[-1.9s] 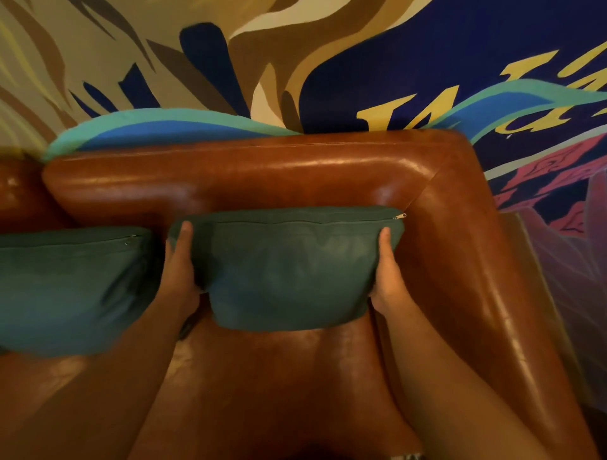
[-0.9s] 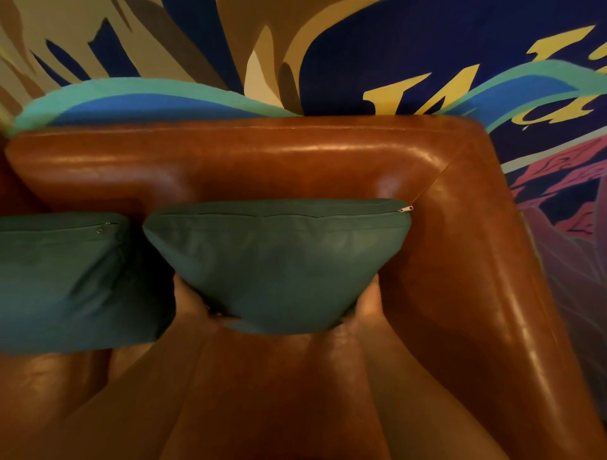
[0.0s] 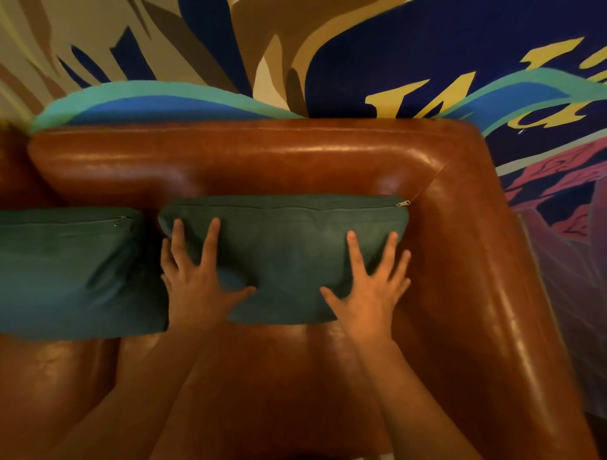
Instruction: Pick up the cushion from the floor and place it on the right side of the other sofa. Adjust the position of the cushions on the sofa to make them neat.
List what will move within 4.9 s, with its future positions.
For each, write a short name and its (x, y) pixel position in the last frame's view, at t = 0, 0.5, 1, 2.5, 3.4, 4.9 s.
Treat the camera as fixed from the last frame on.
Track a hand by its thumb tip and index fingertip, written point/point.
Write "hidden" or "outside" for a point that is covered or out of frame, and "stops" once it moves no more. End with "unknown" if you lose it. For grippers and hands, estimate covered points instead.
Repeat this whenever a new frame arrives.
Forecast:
teal zippered cushion: (74, 272) (74, 272) (74, 272) (74, 272) (74, 272) (47, 272)
left hand: (254, 289)/(216, 221) (254, 278)/(218, 206) (249, 295)/(190, 208) outside outside outside
right hand: (320, 288)/(355, 232) (327, 282)/(352, 221) (301, 277)/(327, 202) outside outside (52, 246)/(91, 214)

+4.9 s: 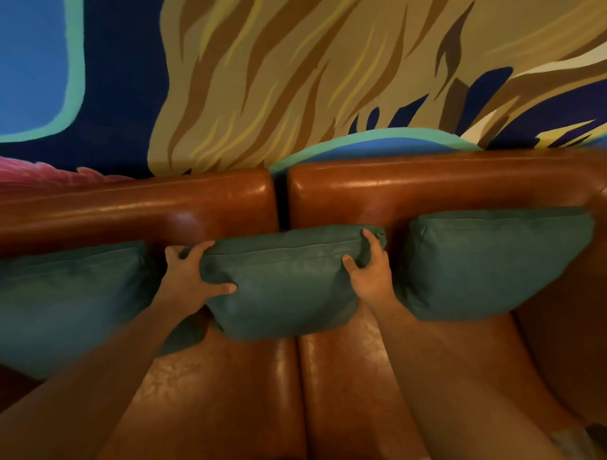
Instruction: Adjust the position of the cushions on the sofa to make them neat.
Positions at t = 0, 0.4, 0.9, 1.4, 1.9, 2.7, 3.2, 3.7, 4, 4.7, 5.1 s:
left hand: (237, 289)/(212, 243) (238, 281)/(212, 240) (249, 269)/(238, 240) (222, 248)/(208, 248) (221, 264)/(205, 261) (232, 266)/(212, 248) (273, 276)/(266, 243) (285, 284)/(275, 247) (268, 288)/(252, 249) (228, 296)/(211, 262) (244, 297)/(232, 258)
right hand: (342, 257)/(362, 231) (343, 252)/(364, 228) (319, 256)/(327, 228) (344, 247)/(361, 242) (345, 255)/(361, 249) (334, 267)/(347, 240) (339, 281)/(345, 243) (344, 283)/(349, 246) (323, 292)/(327, 252) (344, 293)/(353, 265) (328, 308)/(353, 268)

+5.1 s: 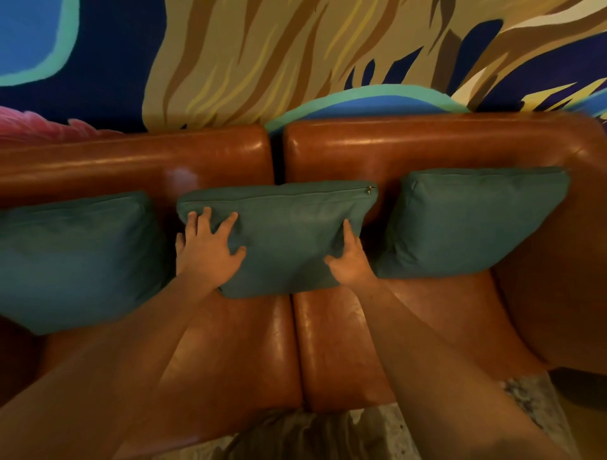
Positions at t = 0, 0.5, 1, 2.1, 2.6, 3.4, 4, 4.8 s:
left hand: (245, 245)/(232, 209) (255, 271)/(233, 223) (204, 317)/(165, 261) (17, 280)/outside outside outside outside outside
right hand: (324, 257)/(347, 221) (317, 262)/(329, 222) (272, 299)/(285, 246) (55, 275)/(68, 228) (70, 217)/(117, 191) (79, 219)/(127, 192) (82, 230)/(109, 197) (87, 268)/(156, 237)

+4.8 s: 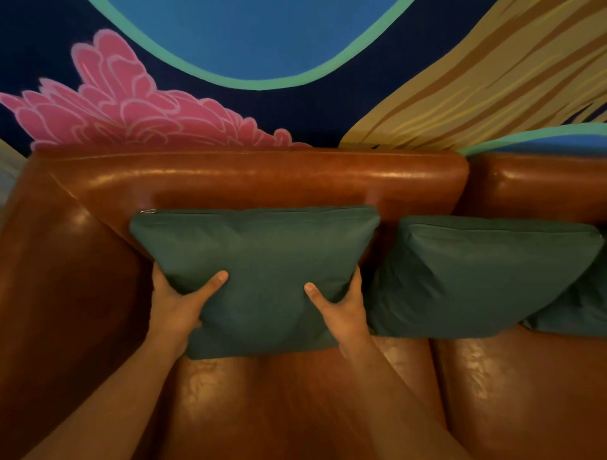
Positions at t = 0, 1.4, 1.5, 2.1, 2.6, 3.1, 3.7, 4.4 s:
left hand: (225, 275)/(171, 250) (216, 286)/(173, 269) (214, 286)/(162, 272) (235, 271)/(186, 227) (251, 287)/(226, 224) (252, 296)/(211, 211) (253, 346)/(175, 221) outside
right hand: (303, 286)/(349, 258) (299, 291)/(342, 264) (302, 294)/(346, 267) (301, 270)/(335, 236) (286, 257)/(308, 224) (309, 267)/(318, 215) (310, 292)/(312, 212) outside

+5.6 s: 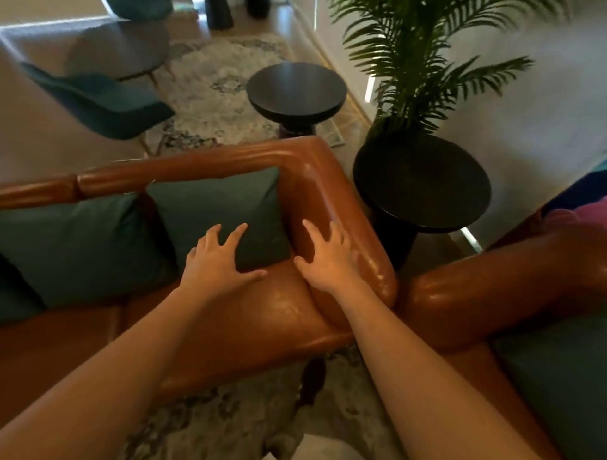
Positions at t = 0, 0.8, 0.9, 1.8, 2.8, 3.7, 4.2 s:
left hand: (268, 270)/(243, 218) (200, 201)/(185, 166) (200, 198)/(188, 163) (185, 194)/(183, 186) (182, 211)/(156, 211) (211, 224)/(190, 208) (187, 237)/(174, 248)
right hand: (296, 254)/(308, 217) (230, 185)/(236, 165) (218, 182)/(223, 163) (237, 177)/(247, 178) (272, 194)/(277, 201) (237, 224)/(253, 205) (264, 222)/(284, 226)

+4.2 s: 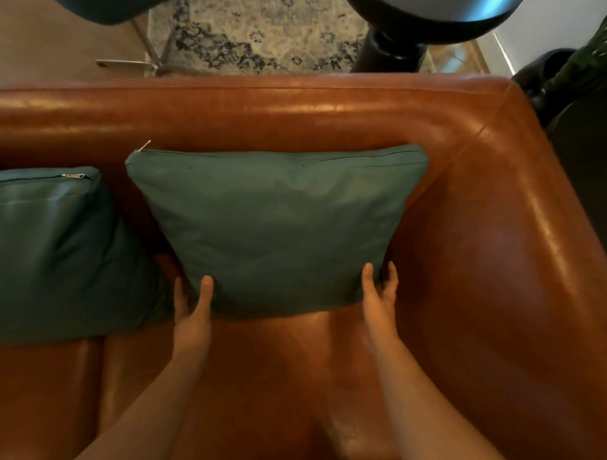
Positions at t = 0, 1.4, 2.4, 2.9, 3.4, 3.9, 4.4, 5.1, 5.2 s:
teal zippered cushion: (66, 256) (66, 256) (66, 256) (66, 256) (58, 245) (61, 248) (70, 258) (72, 255) (82, 253)
left hand: (208, 277)/(180, 275) (265, 232)/(206, 158) (127, 267)/(63, 196) outside outside outside outside outside outside
right hand: (365, 263)/(387, 258) (308, 226)/(351, 164) (179, 232)/(180, 160) outside outside (2, 243)/(61, 188) outside outside/(109, 257) outside/(106, 265)

